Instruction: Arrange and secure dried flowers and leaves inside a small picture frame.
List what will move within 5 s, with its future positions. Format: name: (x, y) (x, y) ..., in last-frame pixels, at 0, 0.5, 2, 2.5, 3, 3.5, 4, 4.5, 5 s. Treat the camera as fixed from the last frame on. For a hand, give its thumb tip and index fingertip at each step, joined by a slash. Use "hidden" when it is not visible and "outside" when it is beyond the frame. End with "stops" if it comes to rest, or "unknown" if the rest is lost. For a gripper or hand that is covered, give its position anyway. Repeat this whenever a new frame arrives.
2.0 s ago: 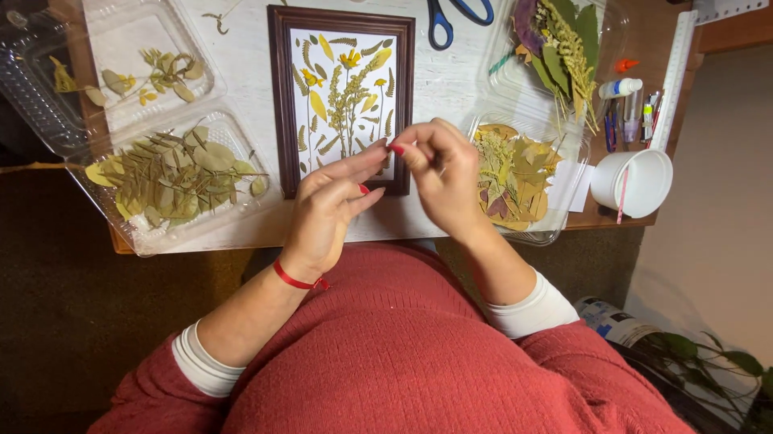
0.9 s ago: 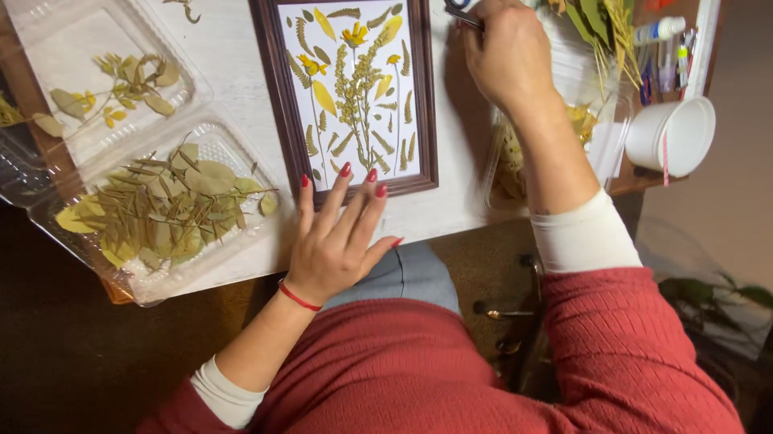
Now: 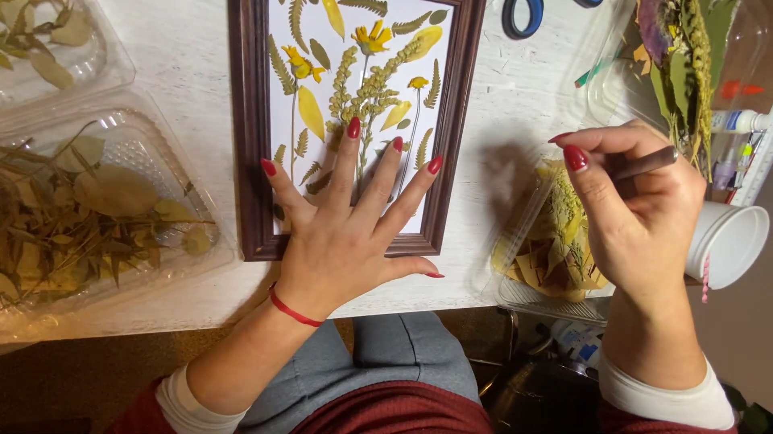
metal tweezers: (635, 168) (615, 109) (441, 87) (528, 64) (536, 69) (486, 208) (441, 285) (444, 280) (455, 281)
small dried fern piece: hidden hidden (405, 157) (472, 134) (478, 132) (486, 129) stops
left hand: (438, 277)/(430, 170) (437, 272)/(430, 171) (431, 284)/(426, 181) (439, 329)/(426, 216) (401, 338)/(394, 214) (321, 277)/(393, 199) (225, 261)/(393, 201) (226, 260)/(396, 206) (229, 265)/(398, 210)
right hand: (572, 155)/(571, 144) (592, 107)/(542, 122) (426, 94)/(433, 83) (508, 68)/(514, 69) (518, 79)/(537, 62) (470, 213)/(493, 196) (399, 262)/(430, 259) (407, 257)/(432, 252) (423, 250)/(442, 249)

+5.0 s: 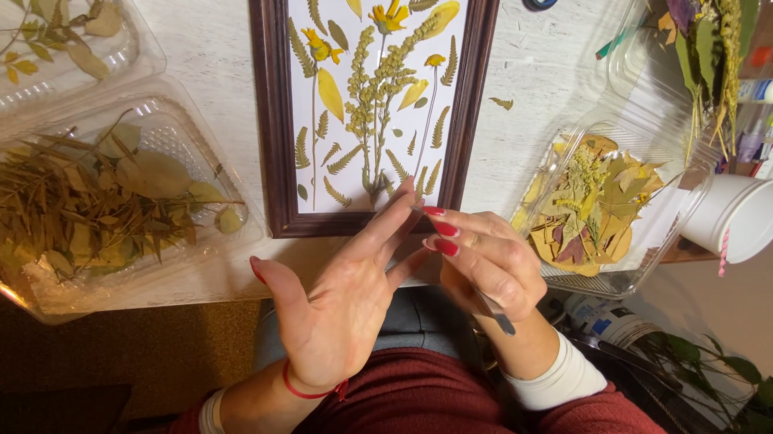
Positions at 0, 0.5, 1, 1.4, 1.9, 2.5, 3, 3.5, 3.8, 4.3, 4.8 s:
metal tweezers: (465, 275) (522, 203) (508, 174) (505, 160) (497, 154) (490, 154) (487, 153) (505, 160) (492, 153) (495, 160) (555, 100)
left hand: (244, 263)/(409, 203) (294, 286)/(399, 204) (423, 246)/(387, 170) (418, 207)/(432, 124) (418, 183)/(445, 119) (415, 181)/(445, 122) (414, 177)/(446, 121) (419, 182)/(441, 121) (420, 185)/(437, 126) (417, 201)/(408, 119) (493, 215)/(517, 149)
right hand: (433, 242)/(453, 243) (486, 191)/(509, 194) (490, 157)/(503, 166) (487, 139)/(496, 150) (479, 135)/(489, 145) (471, 136)/(481, 146) (470, 137)/(478, 145) (486, 141)/(498, 146) (477, 136)/(491, 141) (479, 139)/(495, 145) (568, 94)/(573, 98)

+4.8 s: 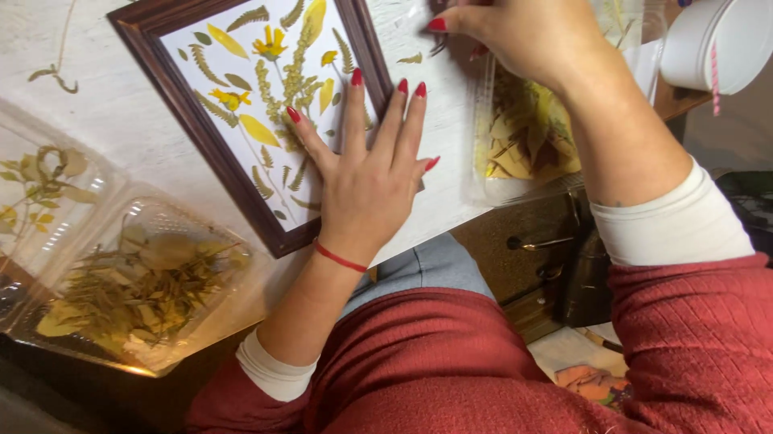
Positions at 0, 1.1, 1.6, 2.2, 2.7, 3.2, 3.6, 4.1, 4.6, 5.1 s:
metal tweezers: (440, 24) hidden (445, 234) (430, 104) (425, 84) (396, 56) (393, 57) (389, 57) (390, 56) (456, 58)
small dried fern piece: (412, 59) hidden (383, 148) (366, 154) (363, 132) (346, 105) stops
left hand: (434, 163)/(418, 94) (376, 151)/(371, 117) (354, 167)/(341, 126) (339, 177)/(311, 138) (328, 182)/(289, 141) (322, 164)/(301, 127) (342, 159)/(325, 117) stops
right hand: (447, 12)/(458, 11) (449, 74)/(464, 61) (421, 200)/(425, 207) (411, 123)/(420, 99) (399, 99)/(410, 79) (370, 75)/(390, 46) (367, 75)/(388, 47) (365, 76)/(384, 47) (362, 75)/(383, 46) (425, 69)/(430, 68)

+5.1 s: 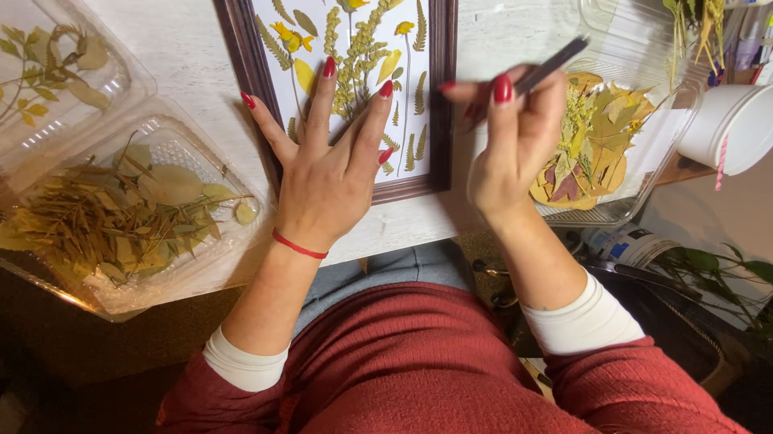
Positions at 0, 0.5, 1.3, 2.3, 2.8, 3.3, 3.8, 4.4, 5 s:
metal tweezers: (531, 78) (418, 117) (405, 127) (490, 91) (594, 46) (590, 61) (603, 67) (462, 231) (458, 255)
small white tape roll: hidden hidden hidden hidden hidden outside outside (406, 282) (407, 317)
left hand: (383, 139)/(387, 93) (352, 139)/(356, 96) (349, 148)/(349, 97) (352, 142)/(346, 94) (344, 125)/(348, 102) outside outside (407, 294)/(392, 253) (418, 342)/(413, 303)
right hand: (500, 79)/(502, 79) (409, 129)/(422, 123) (399, 136)/(407, 128) (464, 101)/(451, 97) (608, 28)/(577, 51) (564, 72)/(557, 74) (573, 79)/(585, 65) (436, 249)/(431, 233) (424, 294)/(420, 269)

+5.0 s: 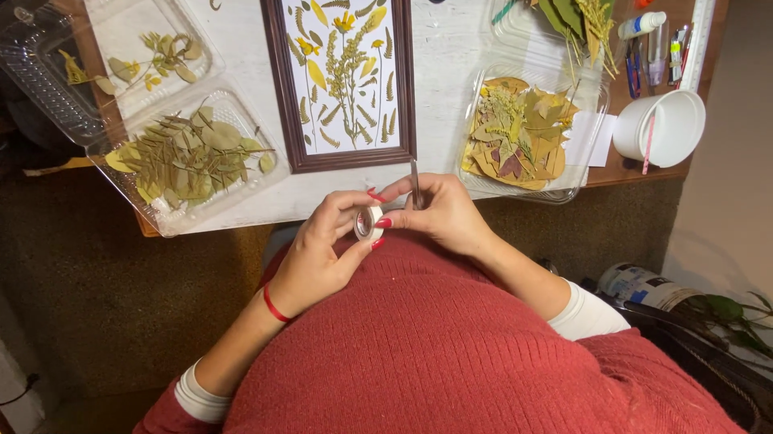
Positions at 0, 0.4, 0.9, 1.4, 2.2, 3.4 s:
metal tweezers: (415, 187) (421, 197) (416, 212) (417, 199) (423, 189) (433, 197)
left hand: (375, 239)/(368, 196) (380, 247)/(375, 180) (379, 246)/(372, 171) (377, 249)/(379, 182) (377, 247)/(380, 181) (378, 245)/(373, 189)
right hand: (388, 217)/(387, 201) (390, 226)/(386, 211) (385, 234)/(380, 214) (386, 235)/(389, 216) (389, 233)/(398, 210) (395, 214)/(395, 204)

